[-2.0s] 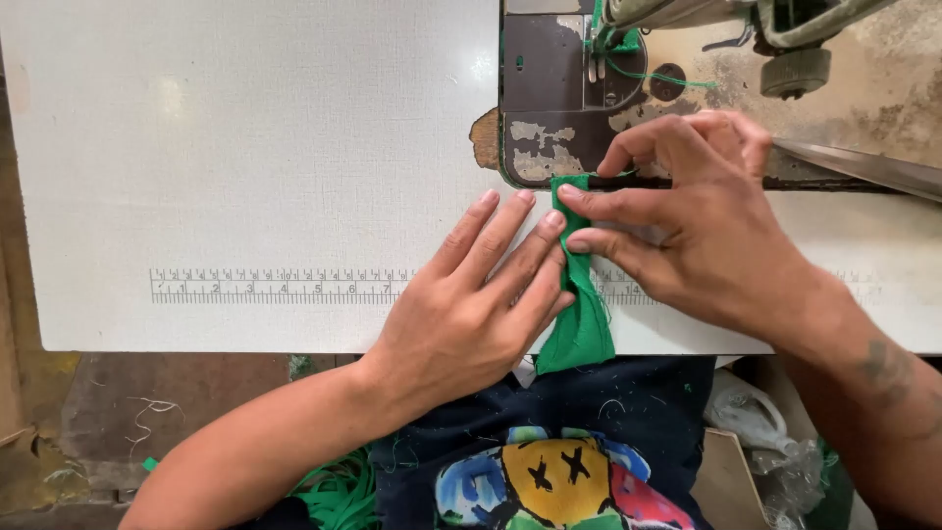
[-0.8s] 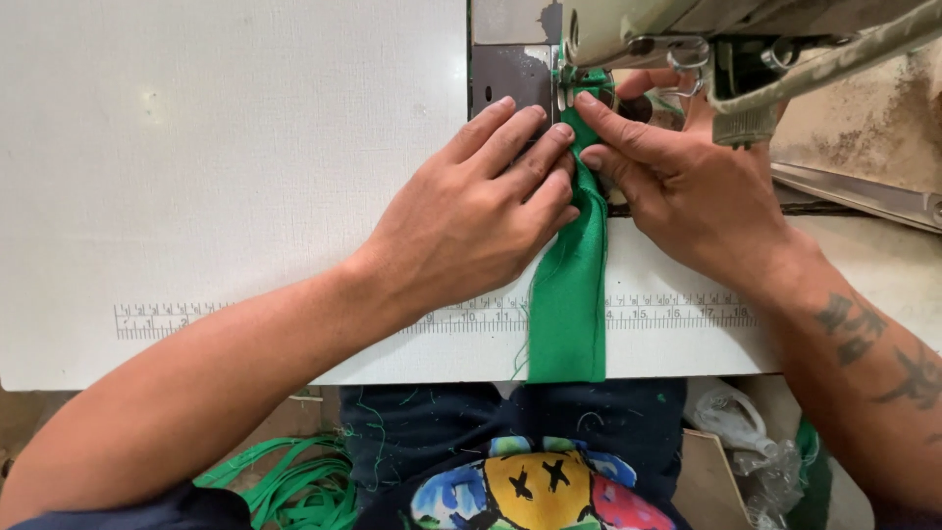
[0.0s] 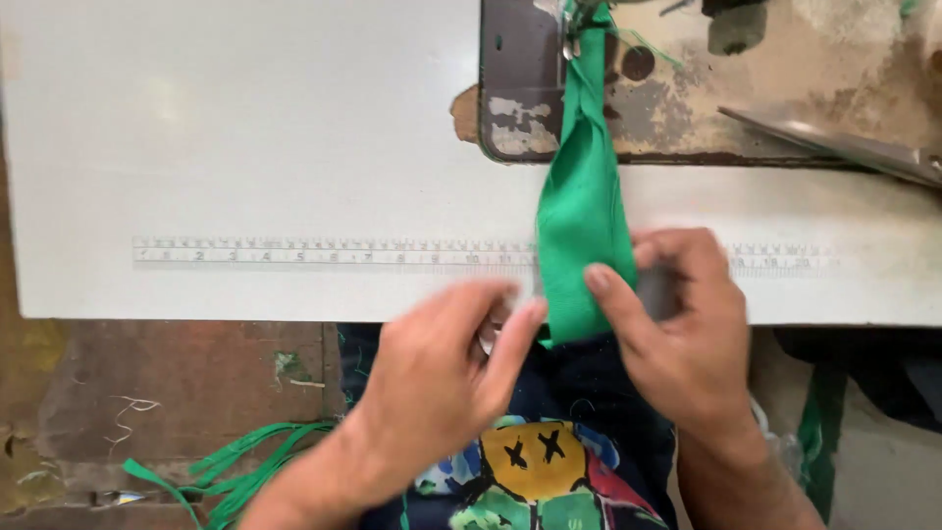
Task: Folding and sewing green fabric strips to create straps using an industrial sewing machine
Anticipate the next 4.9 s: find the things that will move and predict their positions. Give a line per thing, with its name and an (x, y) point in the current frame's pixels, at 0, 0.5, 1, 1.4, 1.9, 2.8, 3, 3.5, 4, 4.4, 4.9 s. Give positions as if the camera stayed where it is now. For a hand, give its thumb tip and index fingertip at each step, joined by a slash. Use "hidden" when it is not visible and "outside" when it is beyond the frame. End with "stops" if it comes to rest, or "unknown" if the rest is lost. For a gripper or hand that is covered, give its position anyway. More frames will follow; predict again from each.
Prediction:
green fabric strip: (583, 206) (590, 258) (589, 252) (581, 261) (594, 214) (585, 221) (586, 206) (585, 217) (585, 185) (583, 182) (590, 243)
left hand: (542, 316)/(521, 308) (566, 364)/(556, 320) (572, 361)/(560, 332) (563, 316)/(575, 253) (563, 338)/(598, 249) (559, 324)/(584, 250) (559, 321)/(579, 253) (553, 341)/(571, 263) (541, 268)/(577, 196) (570, 236)/(582, 159) (594, 421)/(557, 421)
right hand: (600, 272)/(640, 262) (600, 359)/(588, 311) (583, 369)/(563, 298) (569, 450)/(534, 408) (596, 255)/(590, 172) (584, 261)/(592, 175) (579, 263)/(583, 163) (573, 292)/(566, 190) (589, 234)/(574, 135) (592, 185)/(583, 82) (576, 363)/(621, 296)

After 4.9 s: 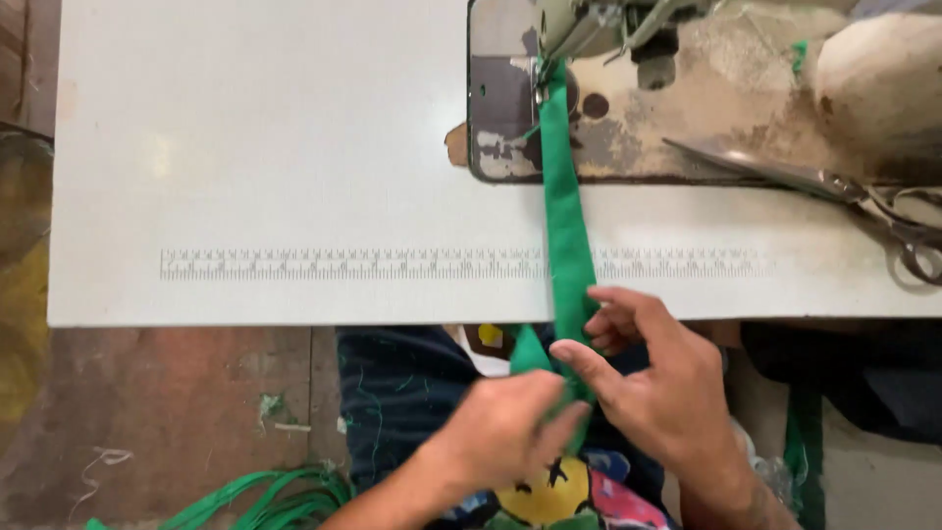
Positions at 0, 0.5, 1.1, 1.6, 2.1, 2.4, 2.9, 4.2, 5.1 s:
green fabric strip: (568, 250) (572, 263) (560, 251) (561, 235) (563, 226) (565, 231) (563, 208) (568, 276) (563, 243)
left hand: (581, 412)/(547, 415) (557, 345)/(544, 308) (533, 356)/(555, 315) (557, 300)/(557, 238) (534, 305)/(558, 250) (541, 310)/(556, 253) (533, 285)/(557, 224) (628, 459)/(577, 456) (533, 346)/(527, 353)
right hand: (561, 352)/(596, 292) (592, 343)/(605, 312) (569, 363)/(548, 300) (556, 382)/(532, 362) (554, 289)/(556, 197) (552, 289)/(551, 197) (554, 270)/(545, 181) (576, 328)/(590, 275) (566, 350)/(550, 283)

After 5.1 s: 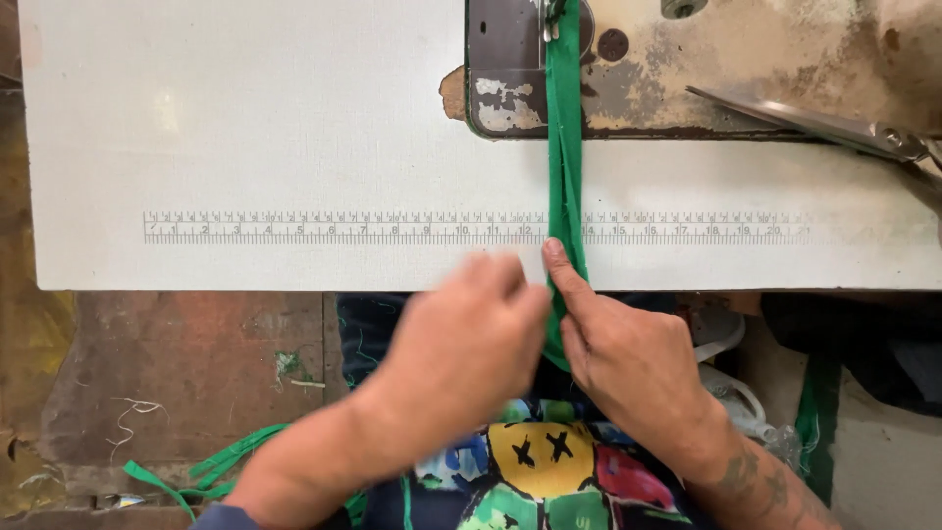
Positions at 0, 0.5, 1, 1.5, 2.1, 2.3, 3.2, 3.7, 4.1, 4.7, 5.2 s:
green fabric strip: (567, 199) (572, 187) (570, 170) (567, 179) (564, 180) (566, 169) (572, 206) (569, 213) (569, 197) (567, 157) (563, 165)
left hand: (529, 311)/(523, 318) (545, 257)/(568, 193) (532, 244)/(560, 189) (536, 266)/(557, 205) (532, 275)/(553, 217) (531, 265)/(552, 201) (587, 358)/(553, 356) (562, 284)/(545, 245) (539, 296)/(547, 270) (535, 234)/(561, 177) (535, 228)/(557, 171)
right hand: (567, 315)/(551, 244) (537, 350)/(555, 310) (557, 236)/(568, 135) (550, 240)/(551, 150) (546, 266)/(552, 163) (548, 259)/(552, 146) (610, 277)/(621, 234) (580, 262)/(609, 181) (568, 293)/(547, 227) (540, 296)/(534, 296) (551, 222)/(557, 131)

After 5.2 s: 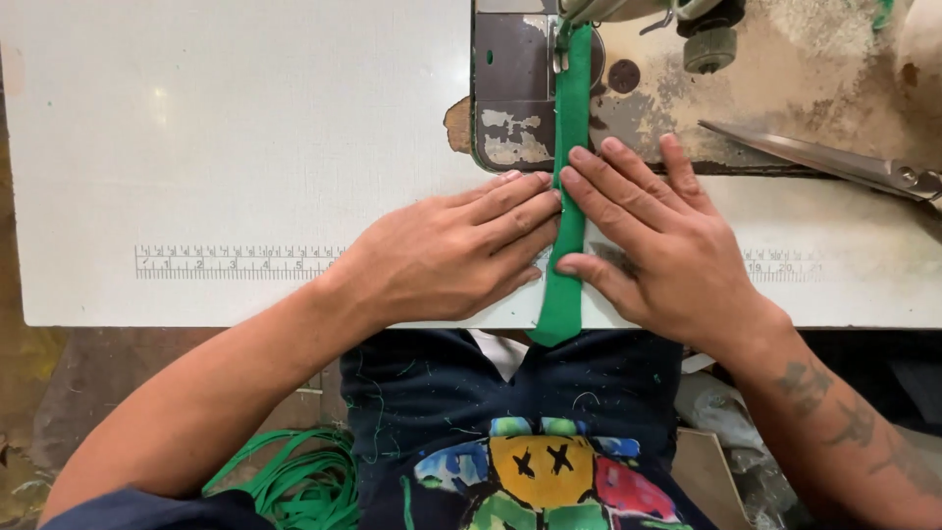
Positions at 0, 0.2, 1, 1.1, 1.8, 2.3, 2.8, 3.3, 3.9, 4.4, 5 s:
green fabric strip: (571, 209) (573, 210) (570, 189) (569, 204) (568, 215) (579, 281) (576, 279) (568, 231) (572, 233) (570, 201) (570, 172)
left hand: (541, 273)/(565, 215) (541, 273)/(562, 221) (531, 312)/(558, 249) (530, 303)/(560, 235) (558, 245)/(555, 163) (626, 469)/(585, 479) (557, 348)/(547, 317) (519, 297)/(537, 265) (544, 305)/(565, 242) (534, 322)/(560, 258) (543, 224)/(567, 158)
right hand: (557, 266)/(565, 176) (558, 265)/(568, 175) (547, 292)/(552, 192) (552, 280)/(553, 178) (564, 197)/(566, 92) (550, 379)/(601, 260) (586, 340)/(591, 274) (574, 346)/(553, 275) (555, 286)/(558, 193) (558, 294)/(555, 207) (567, 187)/(562, 99)

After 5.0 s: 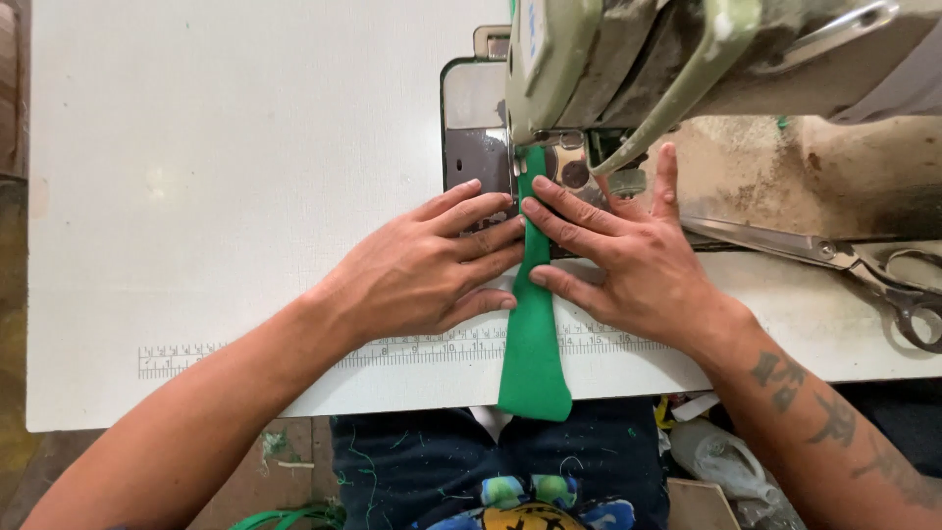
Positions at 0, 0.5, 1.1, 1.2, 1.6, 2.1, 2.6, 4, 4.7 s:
green fabric strip: (534, 262) (538, 327) (535, 353) (537, 370) (546, 375) (543, 330) (541, 318) (540, 303) (535, 289)
left hand: (514, 310)/(532, 249) (533, 405)/(515, 337) (560, 501)/(539, 499) (569, 521)/(532, 509) (532, 437)/(523, 406) (519, 452)/(533, 418) (524, 382)/(538, 325) (508, 377)/(533, 329) (517, 310)/(527, 249)
right hand: (534, 274)/(522, 203) (577, 327)/(588, 251) (520, 455)/(556, 378) (537, 412)/(551, 367) (567, 427)/(580, 361) (549, 430)/(531, 366) (536, 445)/(522, 411) (542, 362)/(528, 285) (544, 284)/(524, 206)

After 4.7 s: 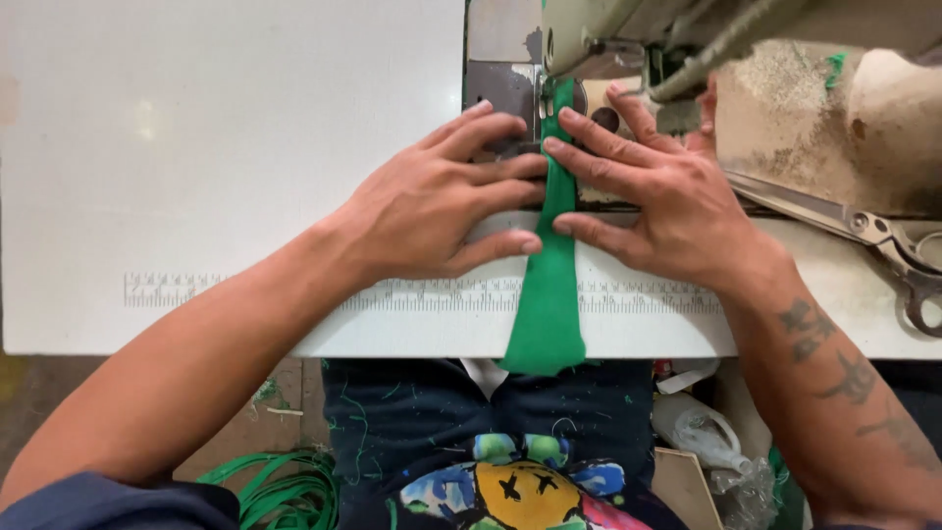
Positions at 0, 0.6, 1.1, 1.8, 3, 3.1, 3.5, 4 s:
green fabric strip: (555, 236) (569, 288) (565, 257) (564, 241) (558, 247) (555, 237) (552, 223) (555, 260)
left hand: (536, 254)/(549, 193) (538, 332)/(518, 299) (535, 339)/(550, 311) (535, 315)/(561, 258) (516, 329)/(545, 279) (512, 314)/(543, 263) (512, 253)/(539, 199) (583, 406)/(557, 402)
right hand: (563, 232)/(550, 146) (600, 297)/(620, 253) (578, 339)/(546, 275) (554, 349)/(536, 280) (526, 334)/(541, 213) (525, 316)/(537, 195) (535, 259)/(539, 137) (564, 325)/(604, 239)

